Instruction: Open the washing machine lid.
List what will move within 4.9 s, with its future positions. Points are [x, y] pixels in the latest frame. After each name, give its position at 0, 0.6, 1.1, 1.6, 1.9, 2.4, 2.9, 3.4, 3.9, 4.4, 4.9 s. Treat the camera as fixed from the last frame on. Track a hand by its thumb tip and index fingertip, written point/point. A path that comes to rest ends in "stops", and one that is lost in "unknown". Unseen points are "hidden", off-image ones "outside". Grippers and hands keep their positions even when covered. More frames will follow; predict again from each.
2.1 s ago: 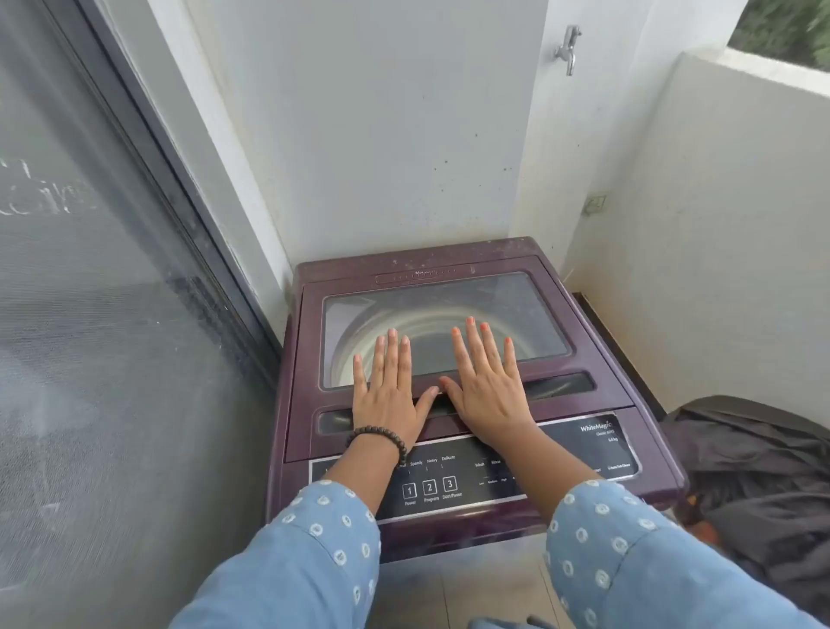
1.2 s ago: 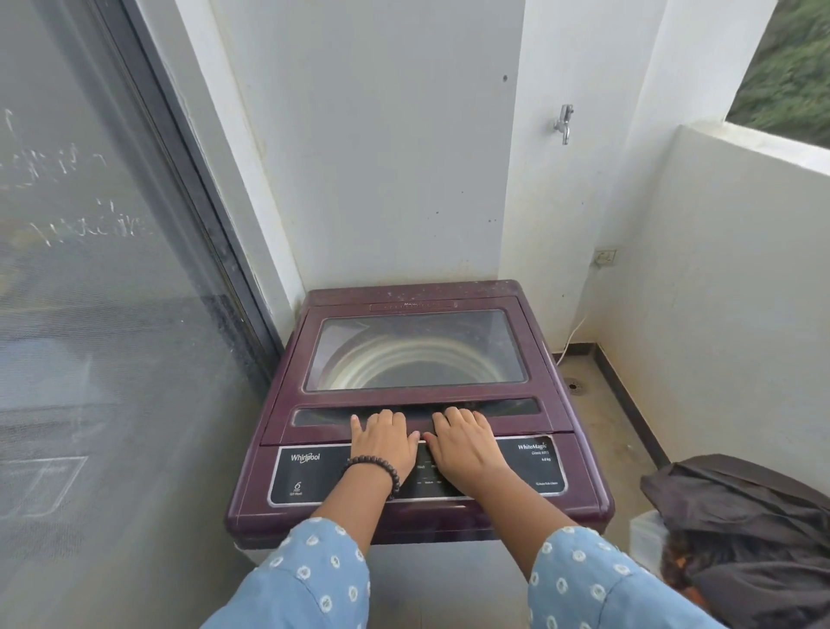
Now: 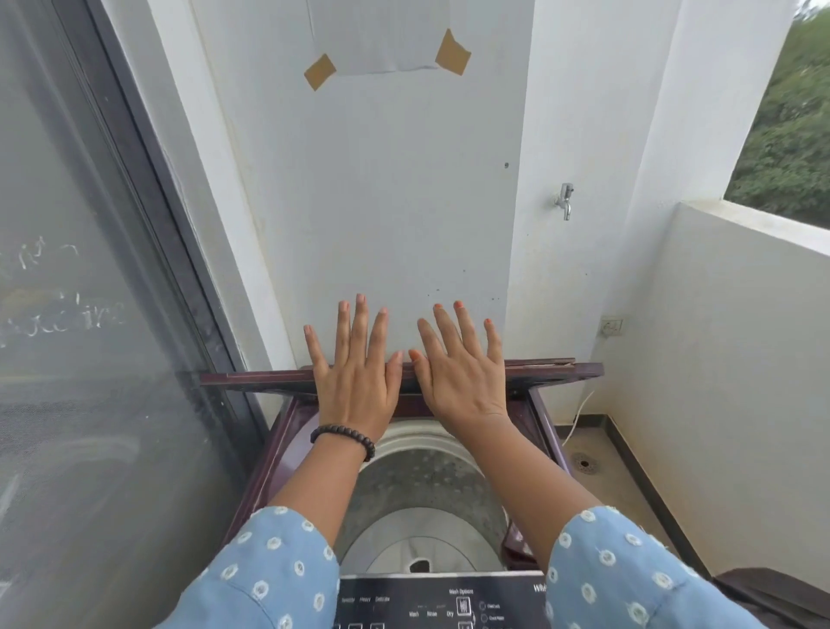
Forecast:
maroon washing machine lid with glass window: [403, 380] [407, 329] [407, 316] stops
left hand: [396, 348]/[379, 312] [389, 240]/[372, 203] [390, 216]/[375, 179] [393, 219]/[383, 181] [392, 221]/[381, 182] [393, 227]/[382, 193] [395, 231]/[383, 197] [407, 254]/[390, 221] [402, 285]/[384, 254] [400, 409]/[384, 377] [386, 487]/[371, 453]
right hand: [417, 348]/[425, 322] [429, 240]/[436, 199] [431, 219]/[444, 179] [432, 220]/[447, 183] [434, 222]/[448, 181] [433, 229]/[447, 193] [431, 231]/[448, 205] [429, 255]/[445, 225] [427, 290]/[442, 257] [407, 415]/[422, 392] [395, 500]/[410, 470]

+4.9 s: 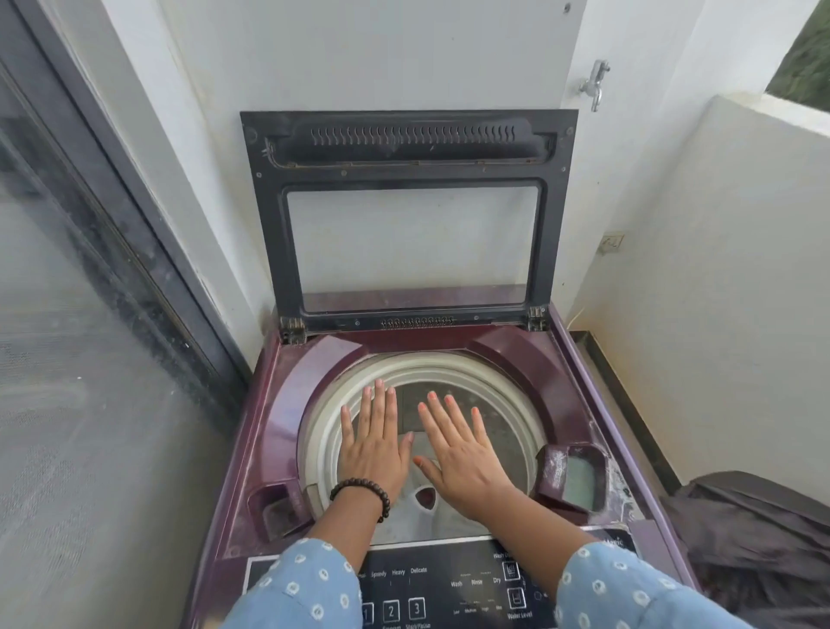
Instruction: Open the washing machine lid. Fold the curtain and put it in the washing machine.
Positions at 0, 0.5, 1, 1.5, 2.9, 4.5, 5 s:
dark brown eyelet curtain: [759, 538] [759, 538] [759, 538] [759, 538] [759, 538] outside outside
left hand: [401, 433]/[379, 395] [417, 436]/[399, 402] [414, 441]/[391, 411] [491, 420]/[464, 380] outside outside unknown
right hand: [415, 450]/[427, 413] [427, 452]/[441, 399] [438, 447]/[449, 396] [498, 440]/[500, 388] outside outside outside

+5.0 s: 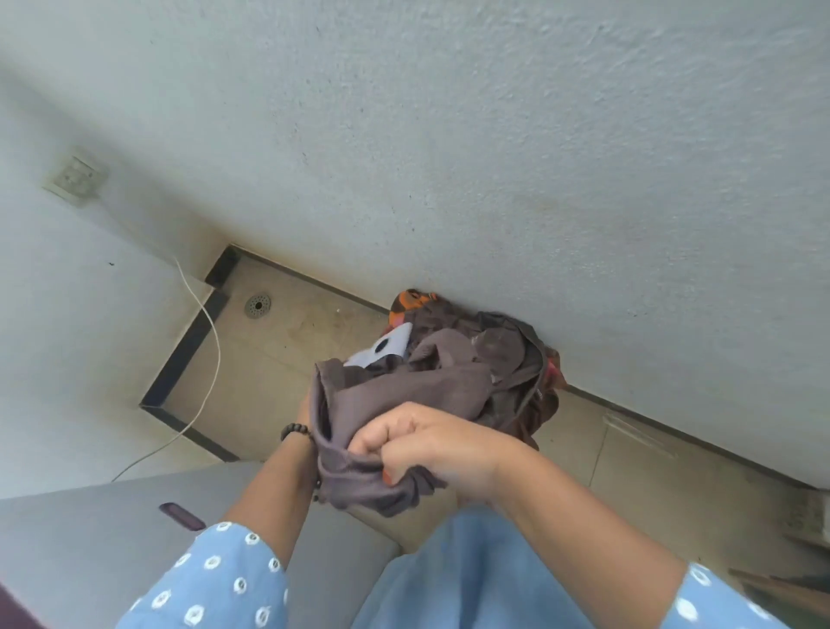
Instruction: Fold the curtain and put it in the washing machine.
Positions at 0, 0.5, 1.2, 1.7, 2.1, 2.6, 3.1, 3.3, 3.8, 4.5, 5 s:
dark brown eyelet curtain: [418, 396] [384, 433] [399, 442] [377, 418] [376, 485] [351, 445] [303, 461] [272, 551] [348, 442] [327, 451] [349, 494]
right hand: [392, 481]/[360, 485] [421, 460]/[430, 482] [380, 436]/[343, 421] [366, 448]/[331, 421] [200, 583]/[206, 316] [219, 616]/[89, 508] [344, 315]/[136, 262] outside [183, 437]/[29, 309] [269, 396]/[201, 310] outside/[150, 301]

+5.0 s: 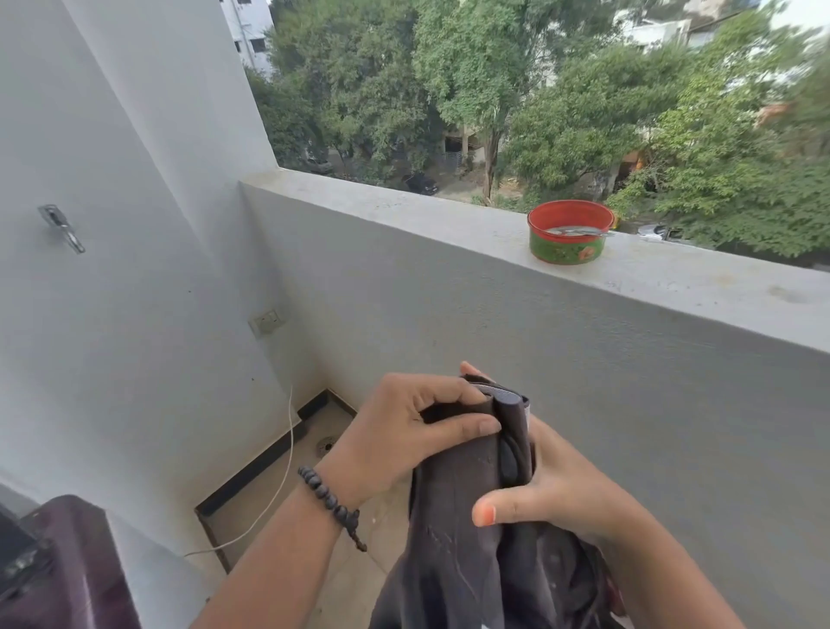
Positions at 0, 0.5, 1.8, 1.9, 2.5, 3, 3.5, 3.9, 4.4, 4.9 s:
dark brown eyelet curtain: [467, 519] [478, 485] [476, 508] [469, 518] [469, 511] [377, 539] [318, 595] [416, 540] [384, 538] [369, 602]
left hand: [493, 421]/[497, 414] [460, 441]/[438, 407] [474, 404]/[480, 413] [461, 404]/[471, 411] [398, 518]/[398, 483] [295, 419]/[298, 430] [351, 448]/[356, 448] [312, 538]/[318, 492] [276, 456]/[256, 410] [287, 483]/[368, 453]
right hand: [460, 516]/[454, 377] [485, 424]/[485, 393] [451, 508]/[446, 374] [452, 496]/[446, 380] [465, 451]/[461, 406] [437, 484]/[440, 411] [322, 568]/[341, 413] [444, 500]/[482, 395] [418, 568]/[461, 425] [355, 578]/[367, 481]

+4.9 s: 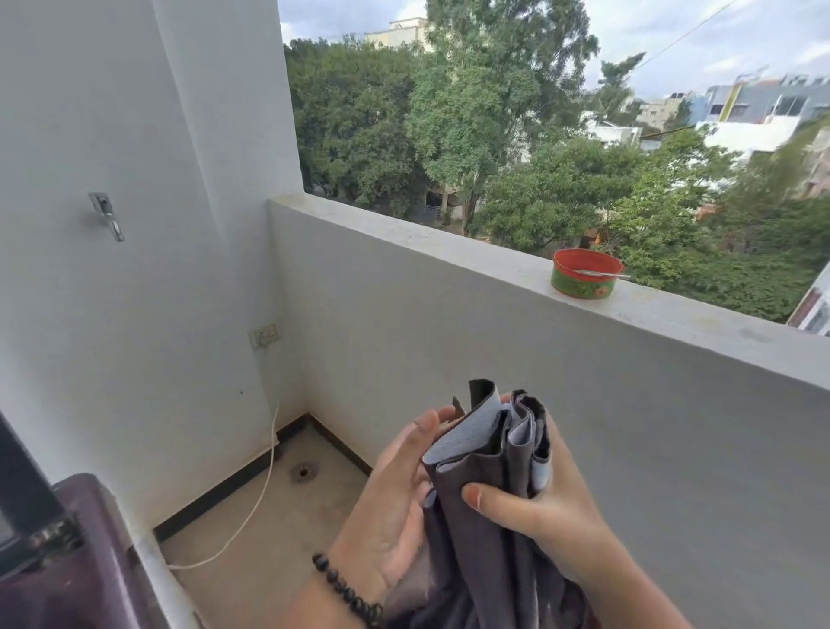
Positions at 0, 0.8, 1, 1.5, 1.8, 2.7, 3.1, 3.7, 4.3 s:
dark brown eyelet curtain: [490, 519] [511, 497] [495, 502] [489, 522] [473, 531] [487, 527] [475, 536] [468, 512] [448, 449]
left hand: [443, 410]/[462, 417] [425, 464]/[440, 443] [368, 422]/[387, 409] [443, 399]/[460, 395] [419, 354]/[426, 358] [431, 458]/[462, 383] [536, 517]/[473, 356] [466, 418]/[461, 379] [394, 351]/[405, 337]
right hand: [475, 502]/[482, 427] [559, 487]/[528, 439] [543, 487]/[531, 434] [491, 525]/[479, 415] [453, 537]/[455, 423] [485, 522]/[499, 426] unknown

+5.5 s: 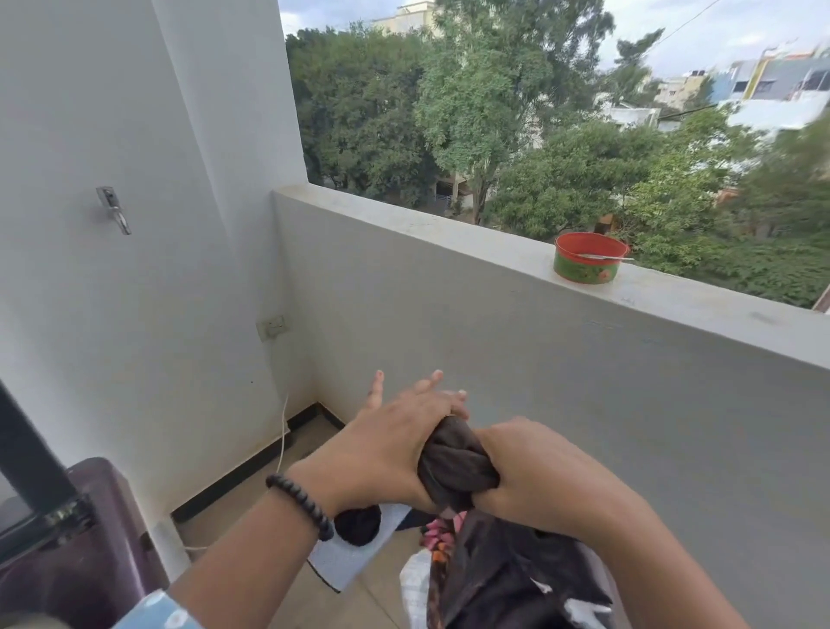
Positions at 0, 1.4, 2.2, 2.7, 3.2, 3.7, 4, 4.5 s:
dark brown eyelet curtain: [467, 499] [533, 355] [570, 310] [574, 312] [610, 333] [635, 388] [647, 393] [637, 336]
left hand: [462, 506]/[474, 395] [480, 327]/[468, 290] [484, 248]/[489, 235] [500, 278]/[485, 275] [576, 313]/[532, 320] [670, 427]/[611, 266] [647, 406]/[612, 335] [672, 305]/[598, 262]
right hand: [471, 485]/[480, 476] [600, 413]/[566, 369] [635, 348]/[586, 291] [634, 385]/[595, 283] [638, 336]/[621, 289] [623, 386]/[594, 329] [633, 373]/[606, 308] [635, 362]/[600, 292]

